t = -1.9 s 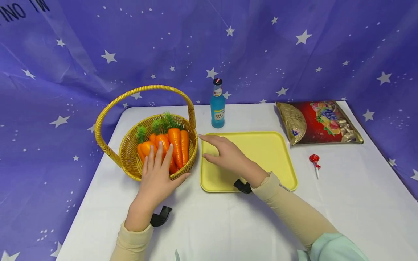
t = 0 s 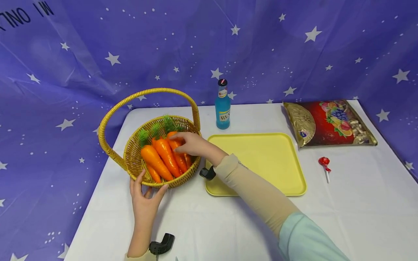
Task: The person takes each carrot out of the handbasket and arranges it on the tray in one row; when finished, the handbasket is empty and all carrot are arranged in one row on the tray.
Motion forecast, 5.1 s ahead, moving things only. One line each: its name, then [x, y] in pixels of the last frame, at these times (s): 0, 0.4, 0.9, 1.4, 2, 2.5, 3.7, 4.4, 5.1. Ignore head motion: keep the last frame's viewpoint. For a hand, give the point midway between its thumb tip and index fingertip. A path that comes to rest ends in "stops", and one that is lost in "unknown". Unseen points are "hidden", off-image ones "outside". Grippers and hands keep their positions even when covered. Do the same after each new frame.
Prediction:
orange carrot with green top: [177, 150] [172, 153] [169, 149] [179, 147] [214, 164] [211, 164] [211, 167] [211, 157] [211, 157]
right hand: [170, 145] [163, 152] [162, 146] [174, 146] [209, 159] [207, 161] [204, 159] [162, 157] [159, 161]

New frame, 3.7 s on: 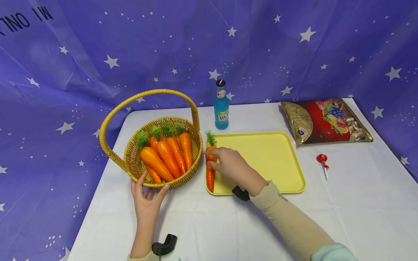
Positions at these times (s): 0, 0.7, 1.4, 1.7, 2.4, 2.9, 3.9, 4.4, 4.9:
orange carrot with green top: [211, 166] [211, 157] stops
orange carrot with green top: [167, 157] [167, 157] [166, 155] [163, 153] [159, 158] [159, 153] [200, 153] [227, 164] [225, 166]
right hand: [204, 159] [163, 158] [160, 162] [158, 162] [155, 166] [155, 159] [196, 159] [223, 169] [220, 171]

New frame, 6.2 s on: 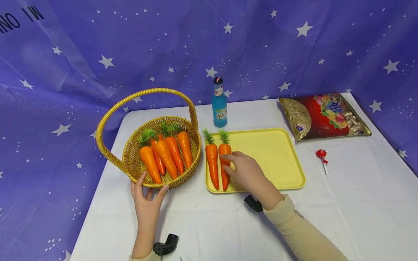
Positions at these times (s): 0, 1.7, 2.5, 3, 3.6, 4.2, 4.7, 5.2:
orange carrot with green top: [166, 157] [166, 157] [158, 160] [158, 154] [182, 147] [239, 155] [245, 163] [237, 163]
right hand: [221, 163] [161, 158] [153, 171] [153, 162] [177, 157] [235, 159] [242, 164] [233, 166]

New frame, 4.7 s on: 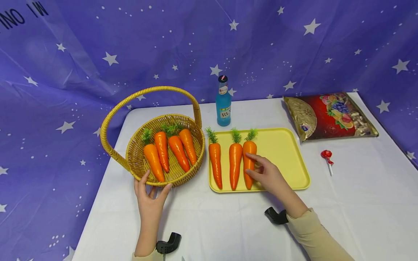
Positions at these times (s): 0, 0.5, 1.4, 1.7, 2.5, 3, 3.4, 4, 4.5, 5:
orange carrot with green top: [249, 162] [241, 163] [242, 164] [242, 164] [241, 159] stops
orange carrot with green top: [187, 145] [187, 145] [187, 145] [187, 145] [187, 145] [186, 144] [186, 143] [183, 140] [180, 139] [173, 135]
right hand: [246, 164] [237, 166] [238, 166] [240, 158] [183, 143] [179, 144] [178, 146] [180, 152] [175, 148] [168, 141]

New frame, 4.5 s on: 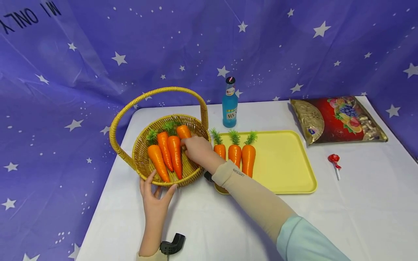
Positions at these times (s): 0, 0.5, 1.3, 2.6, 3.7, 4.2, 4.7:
orange carrot with green top: [187, 140] [180, 135] [217, 145] [265, 163] [260, 165] [261, 165] [267, 163]
right hand: [181, 148] [175, 141] [211, 154] [262, 164] [256, 169] [260, 157] [221, 145]

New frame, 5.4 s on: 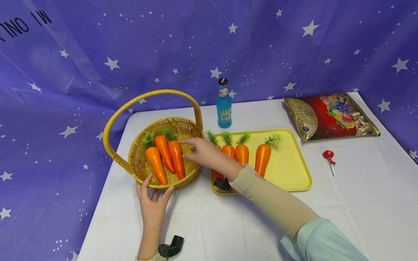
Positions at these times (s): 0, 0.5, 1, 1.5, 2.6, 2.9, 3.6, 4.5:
orange carrot with green top: [177, 157] [176, 158] [176, 159] [173, 159] [173, 153] [170, 149] [174, 142] [245, 155]
right hand: [178, 150] [173, 152] [169, 155] [165, 160] [165, 153] [164, 151] [169, 146] [245, 153]

